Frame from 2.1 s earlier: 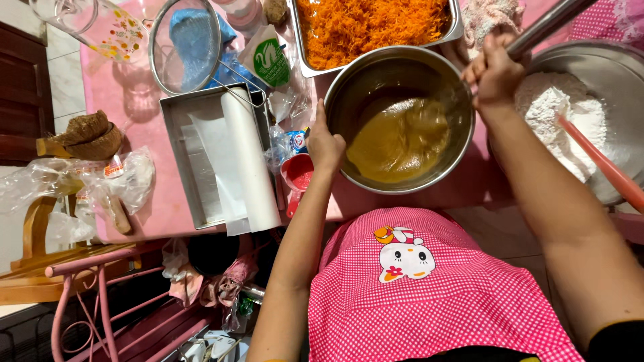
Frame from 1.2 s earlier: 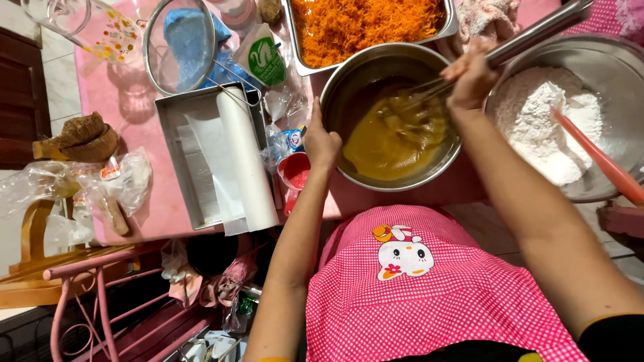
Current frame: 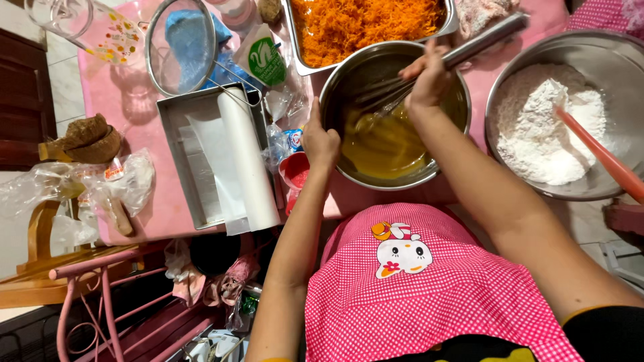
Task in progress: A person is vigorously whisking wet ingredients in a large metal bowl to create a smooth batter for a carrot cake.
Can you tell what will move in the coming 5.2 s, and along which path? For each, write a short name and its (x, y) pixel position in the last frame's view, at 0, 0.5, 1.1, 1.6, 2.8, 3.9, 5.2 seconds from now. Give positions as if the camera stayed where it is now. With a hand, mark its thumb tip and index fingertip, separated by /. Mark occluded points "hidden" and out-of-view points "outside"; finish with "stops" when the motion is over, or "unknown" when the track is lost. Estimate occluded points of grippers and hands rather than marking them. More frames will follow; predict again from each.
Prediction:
large metal balloon whisk: (431, 68) (488, 65) (444, 93) (454, 76) (414, 71) (456, 85) (542, 63)
right hand: (432, 41)/(425, 56) (485, 35)/(483, 51) (423, 82)/(426, 90) (453, 50)/(445, 69) (398, 50)/(406, 68) (436, 67)/(444, 85) (563, 28)/(559, 46)

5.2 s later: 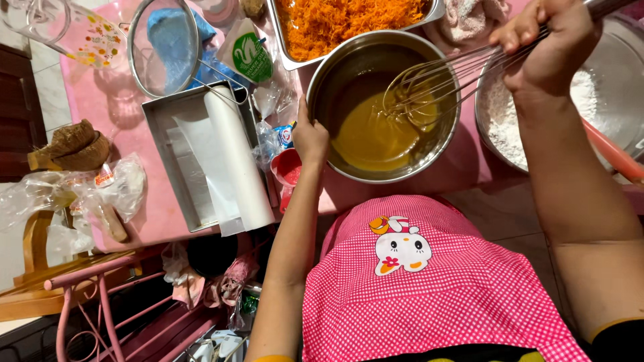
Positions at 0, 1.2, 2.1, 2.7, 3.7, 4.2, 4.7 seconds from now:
large metal balloon whisk: (523, 45) (438, 89) (460, 81) (505, 45) (469, 76) (409, 67) (474, 58)
right hand: (542, 8)/(539, 27) (416, 77)/(423, 90) (441, 62)/(445, 76) (509, 12)/(513, 26) (458, 53)/(462, 65) (401, 42)/(402, 62) (470, 32)/(471, 43)

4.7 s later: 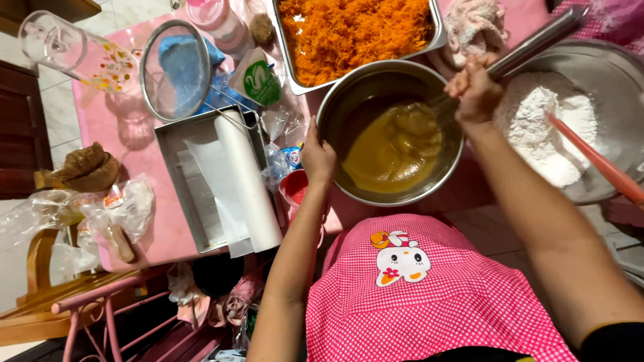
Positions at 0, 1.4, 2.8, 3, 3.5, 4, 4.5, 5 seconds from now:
large metal balloon whisk: (477, 80) (433, 84) (453, 120) (481, 92) (420, 105) (481, 95) (517, 79) (440, 83)
right hand: (473, 57)/(474, 66) (438, 58)/(425, 77) (434, 108)/(439, 119) (466, 70)/(473, 86) (411, 83)/(413, 98) (473, 76)/(481, 93) (528, 42)/(534, 65) (452, 54)/(440, 69)

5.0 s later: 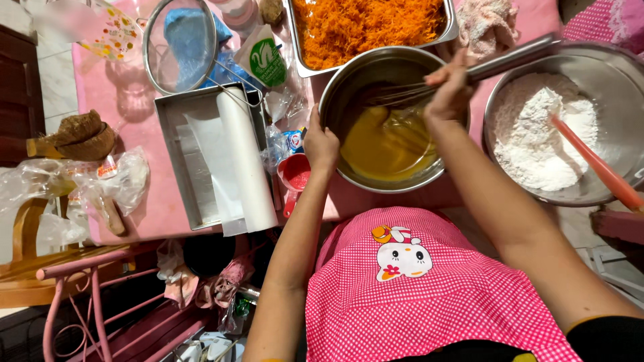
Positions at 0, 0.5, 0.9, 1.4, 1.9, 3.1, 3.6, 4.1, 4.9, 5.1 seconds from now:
large metal balloon whisk: (451, 79) (483, 80) (457, 103) (518, 94) (465, 134) (469, 116) (498, 119) (504, 111) (488, 121) (502, 117)
left hand: (325, 132)/(314, 103) (326, 133)/(315, 104) (326, 132)/(315, 103) (325, 132)/(316, 105) (326, 128)/(319, 111) (325, 131)/(317, 115) stops
right hand: (465, 50)/(452, 65) (477, 59)/(476, 77) (450, 81)/(450, 96) (568, 51)/(562, 73) (462, 115)/(457, 137) (468, 91)/(458, 107) (527, 89)/(512, 111) (559, 77)/(537, 102) (508, 91)/(493, 113) (557, 83)/(535, 106)

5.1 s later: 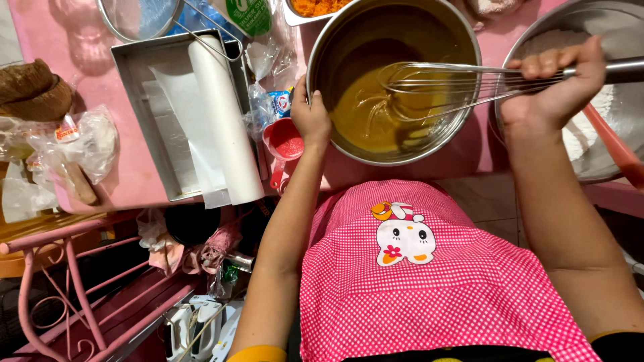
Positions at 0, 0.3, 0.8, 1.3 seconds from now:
large metal balloon whisk: (523, 78) (516, 56) (489, 69) (445, 65)
right hand: (597, 38)/(564, 66) (556, 19)/(521, 50) (483, 39)/(485, 67) (438, 37)/(438, 58)

